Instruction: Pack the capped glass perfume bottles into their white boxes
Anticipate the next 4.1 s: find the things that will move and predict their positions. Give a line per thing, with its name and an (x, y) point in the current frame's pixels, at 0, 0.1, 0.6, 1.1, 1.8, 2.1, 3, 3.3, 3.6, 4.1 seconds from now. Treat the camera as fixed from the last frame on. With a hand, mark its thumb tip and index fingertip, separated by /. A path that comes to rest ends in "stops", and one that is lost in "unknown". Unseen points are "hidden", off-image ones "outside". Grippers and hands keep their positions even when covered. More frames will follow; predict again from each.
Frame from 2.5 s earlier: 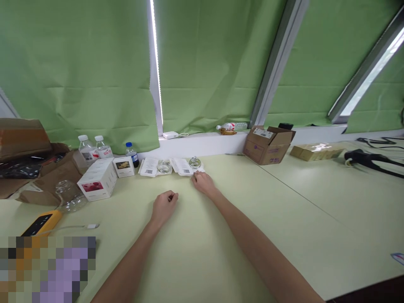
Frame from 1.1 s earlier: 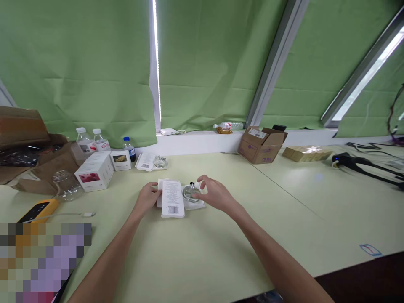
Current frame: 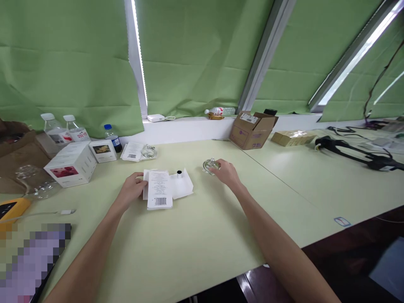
small silver bottle cap: (179, 173) (179, 173) (179, 173) (185, 170) (225, 174) stops
right hand: (211, 169)/(215, 165) (210, 166)/(216, 159) (179, 179)/(179, 167) (185, 173)/(183, 168) (226, 174)/(224, 170) (228, 179)/(225, 176) (224, 179)/(221, 173) (223, 178)/(221, 172) (226, 174)/(225, 170) (224, 176)/(225, 169)

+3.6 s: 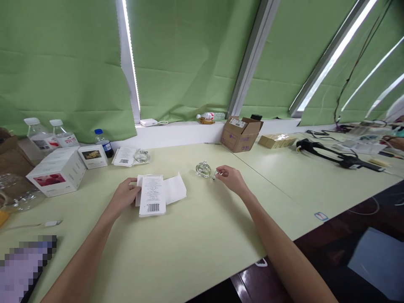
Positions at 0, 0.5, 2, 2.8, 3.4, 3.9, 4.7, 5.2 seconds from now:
white perfume box with green flower picture: (152, 194) (152, 195) (148, 194) (143, 192) (147, 190) (151, 194) (165, 190) (162, 185)
white cardboard insert: (175, 189) (175, 189) (173, 179) (221, 167) stops
left hand: (142, 188)/(141, 182) (142, 188)/(141, 181) (157, 188)/(135, 173) (152, 185)/(130, 173) (154, 184)/(129, 173) (158, 184)/(149, 178) (160, 188)/(161, 187) (155, 181)/(157, 182)
right hand: (218, 176)/(216, 172) (216, 178)/(217, 171) (180, 176)/(176, 171) (235, 172)/(240, 167) (179, 180)/(175, 176) (166, 192)/(165, 185) (172, 187)/(167, 189) (170, 195)/(166, 190)

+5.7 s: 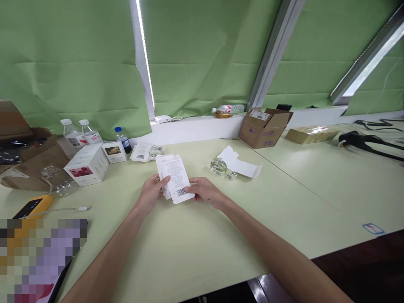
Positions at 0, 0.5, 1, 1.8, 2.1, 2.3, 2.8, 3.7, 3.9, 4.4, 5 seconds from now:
left hand: (170, 178)/(170, 176) (175, 182)/(175, 180) (175, 181)/(176, 178) (172, 180)/(175, 173) (173, 180)/(176, 173) (173, 180)/(175, 173) (173, 177)/(174, 170) (172, 178)/(173, 173) (172, 178)/(173, 173) (177, 182)/(175, 172) (171, 178)/(168, 170)
right hand: (185, 189)/(182, 187) (185, 183)/(181, 184) (186, 181)/(182, 182) (188, 180)/(182, 181) (187, 182)/(183, 184) (187, 181)/(183, 180) (186, 179)/(179, 172) (188, 180)/(182, 176) (188, 181)/(182, 177) (190, 177)/(185, 172) (191, 183)/(189, 163)

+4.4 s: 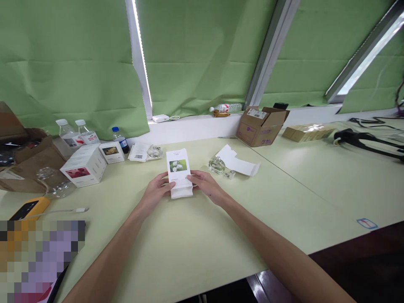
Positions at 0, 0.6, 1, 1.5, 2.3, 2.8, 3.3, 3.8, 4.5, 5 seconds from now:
left hand: (175, 182)/(174, 172) (169, 177)/(167, 169) (171, 178)/(169, 169) (173, 179)/(167, 163) (175, 182)/(171, 167) (175, 182)/(172, 170) (175, 184)/(172, 172) (175, 183)/(173, 170) stops
right hand: (188, 176)/(183, 172) (189, 182)/(188, 162) (188, 185)/(185, 163) (188, 182)/(183, 166) (186, 183)/(181, 170) stops

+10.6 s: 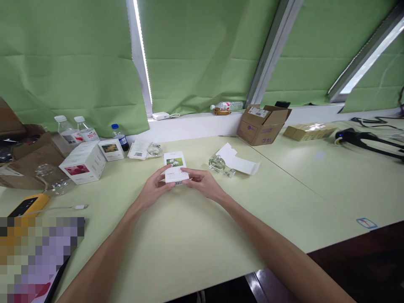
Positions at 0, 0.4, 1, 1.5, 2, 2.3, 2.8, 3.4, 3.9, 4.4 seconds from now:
left hand: (174, 183)/(171, 165) (175, 184)/(172, 166) (174, 183)/(172, 167) (170, 177)/(172, 165) (173, 179)/(172, 169) (174, 182)/(174, 172) (173, 182)/(175, 173) (177, 183)/(175, 176) (175, 180)/(175, 177) (176, 182)/(169, 168)
right hand: (186, 182)/(181, 170) (186, 183)/(181, 171) (186, 183)/(182, 171) (186, 179)/(182, 168) (186, 181)/(183, 171) (187, 182)/(183, 170) (187, 183)/(180, 174) (186, 181)/(180, 170) (185, 181)/(179, 173) (181, 187)/(179, 179)

